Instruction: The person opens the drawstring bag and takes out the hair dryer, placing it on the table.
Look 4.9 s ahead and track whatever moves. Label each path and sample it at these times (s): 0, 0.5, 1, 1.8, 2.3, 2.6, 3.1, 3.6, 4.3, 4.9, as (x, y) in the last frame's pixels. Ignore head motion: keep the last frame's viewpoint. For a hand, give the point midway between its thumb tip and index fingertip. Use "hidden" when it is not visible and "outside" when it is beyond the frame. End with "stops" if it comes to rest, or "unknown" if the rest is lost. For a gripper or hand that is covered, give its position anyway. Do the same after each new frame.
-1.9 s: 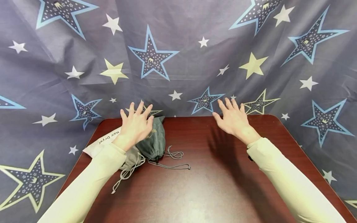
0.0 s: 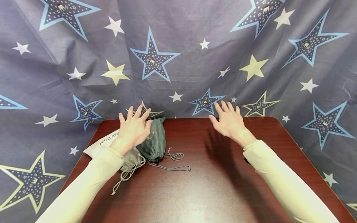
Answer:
left hand: (147, 114) (145, 115) (144, 118) (143, 125) (141, 132) (141, 137) (143, 145) (145, 150) (145, 155) (146, 153)

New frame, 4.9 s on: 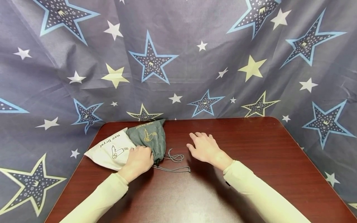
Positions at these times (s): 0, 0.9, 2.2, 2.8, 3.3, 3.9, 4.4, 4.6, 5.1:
dark green drawstring bag: (150, 138) (150, 137) (154, 137) (158, 138) (161, 138) (165, 138) (167, 138) stops
left hand: (146, 154) (150, 154) (157, 155) (160, 156) (163, 156) (167, 157) stops
right hand: (184, 139) (185, 143) (182, 146) (182, 147) (181, 148) (182, 151) (181, 151) (181, 152) (180, 155)

